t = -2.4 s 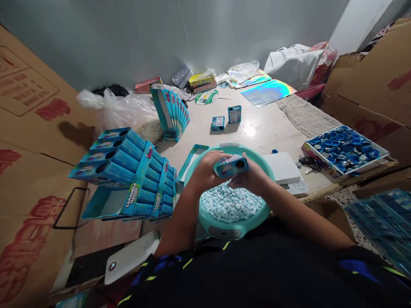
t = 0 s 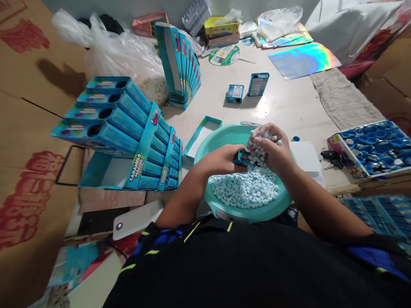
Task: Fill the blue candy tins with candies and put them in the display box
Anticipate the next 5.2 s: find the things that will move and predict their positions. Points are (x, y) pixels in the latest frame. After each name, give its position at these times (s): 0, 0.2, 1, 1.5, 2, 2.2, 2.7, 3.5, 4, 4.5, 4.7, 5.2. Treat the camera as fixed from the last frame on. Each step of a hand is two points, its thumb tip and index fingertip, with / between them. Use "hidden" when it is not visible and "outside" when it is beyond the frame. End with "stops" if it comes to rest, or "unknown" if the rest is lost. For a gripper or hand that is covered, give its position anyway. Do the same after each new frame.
blue candy tin: (243, 158) (243, 158) (240, 151) (236, 145) (238, 146) (239, 148) (242, 144) (238, 143) (239, 144) (231, 132) stops
left hand: (247, 171)/(252, 159) (247, 170)/(251, 158) (249, 164)/(245, 154) (245, 157)/(241, 146) (243, 155)/(242, 143) (243, 156)/(243, 145) (246, 154)/(242, 144) (246, 152)/(242, 142) (247, 154)/(244, 144) (239, 140)/(230, 130) stops
right hand: (253, 140)/(260, 138) (253, 140)/(258, 140) (247, 149)/(247, 156) (244, 147)/(245, 150) (242, 149)/(241, 142) (238, 156)/(234, 139) (246, 149)/(245, 131) (252, 139)/(250, 140) (252, 138)/(251, 134) (243, 164)/(244, 160) (240, 176)/(245, 167) (247, 209)/(238, 179)

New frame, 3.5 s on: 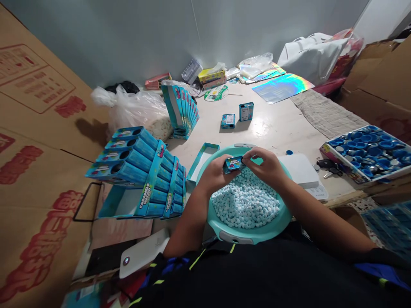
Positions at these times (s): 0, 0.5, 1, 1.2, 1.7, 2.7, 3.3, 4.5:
blue candy tin: (234, 164) (235, 165) (226, 156) (228, 155) (228, 156) (230, 159) hidden (252, 169)
handful of pale blue candies: hidden hidden hidden hidden hidden (236, 211) (246, 176) hidden
left hand: (242, 172)/(237, 163) (242, 173)/(239, 164) (234, 161)/(226, 153) (235, 163)/(227, 154) (235, 164)/(228, 155) (236, 167)/(231, 159) unknown
right hand: (245, 159)/(244, 160) (244, 158)/(243, 155) (243, 183)/(245, 178) (242, 195)/(246, 186) (253, 229)/(242, 199) (244, 225)/(230, 213) (237, 185)/(238, 182) unknown

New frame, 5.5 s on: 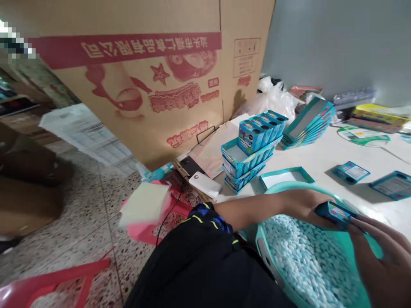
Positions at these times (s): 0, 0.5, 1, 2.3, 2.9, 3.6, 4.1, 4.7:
blue candy tin: (336, 214) (309, 207) (305, 196) outside outside outside (316, 197) (313, 188)
left hand: (336, 238)/(328, 218) (325, 231)/(316, 211) (327, 215)/(322, 198) (296, 230)/(294, 220) (317, 228)/(306, 221) (322, 227)/(328, 212) (328, 218)/(321, 196) (323, 202)/(314, 186)
right hand: (350, 227)/(348, 223) (334, 222)/(337, 204) (339, 215)/(349, 193) outside outside outside (340, 228)/(353, 202) (284, 266)/(264, 222)

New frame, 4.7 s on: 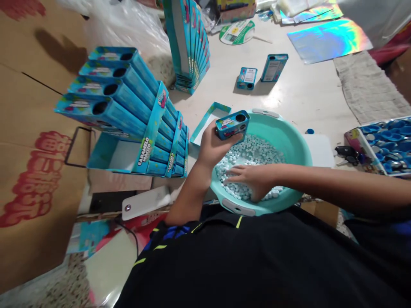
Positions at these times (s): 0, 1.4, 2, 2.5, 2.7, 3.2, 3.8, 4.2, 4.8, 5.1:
blue candy tin: (232, 127) (250, 155) (256, 159) (256, 150) (256, 146) (246, 139) (245, 141) (246, 139) (246, 143) (252, 134)
left hand: (243, 135)/(231, 126) (256, 169)/(254, 154) (259, 171)/(257, 156) (262, 166)/(257, 145) (259, 160)/(254, 141) (255, 150)/(245, 137) (256, 154)/(247, 142) (255, 150)/(246, 138) (256, 152)/(246, 141) (255, 155)/(244, 130)
right hand: (253, 199)/(223, 184) (272, 132)/(267, 122) (278, 135)/(268, 133) (291, 130)/(280, 138) (281, 131)/(268, 133) (262, 136)/(257, 129) (264, 135)/(260, 135) (266, 135)/(260, 128) (263, 137)/(258, 129) (268, 143)/(270, 116)

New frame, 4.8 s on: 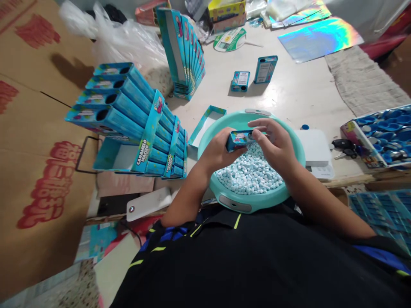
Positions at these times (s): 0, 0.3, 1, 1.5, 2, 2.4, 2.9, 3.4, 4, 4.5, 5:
blue candy tin: (240, 140) (244, 131) (333, 129) (333, 129) (333, 129) (306, 128) (296, 134) (312, 128) (326, 135) stops
left hand: (249, 149)/(240, 138) (248, 151)/(237, 128) (239, 171)/(236, 162) (241, 168)/(234, 165) (240, 166)/(236, 163) (244, 151)/(240, 148) (240, 157)/(236, 151) (237, 163)/(237, 157) (236, 172)/(234, 166) (241, 165)/(235, 164) (241, 163)/(235, 164)
right hand: (253, 133)/(249, 126) (258, 138)/(259, 112) (362, 150)/outside (344, 167)/(349, 159) (326, 149)/(356, 133) (311, 141)/(317, 120) (299, 143)/(285, 128) (320, 139)/(327, 118) (340, 151)/(362, 141) (356, 158)/(362, 147) (353, 157)/(358, 149)

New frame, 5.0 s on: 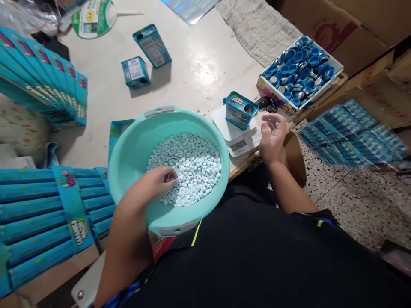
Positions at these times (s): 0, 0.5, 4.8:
blue candy tin: (152, 47) (152, 47) (150, 68)
left hand: (178, 182)/(175, 184) (178, 181)/(178, 182) (52, 271)/outside
right hand: (265, 128)/(267, 117) (206, 173)/(203, 176) (146, 68)/(131, 53)

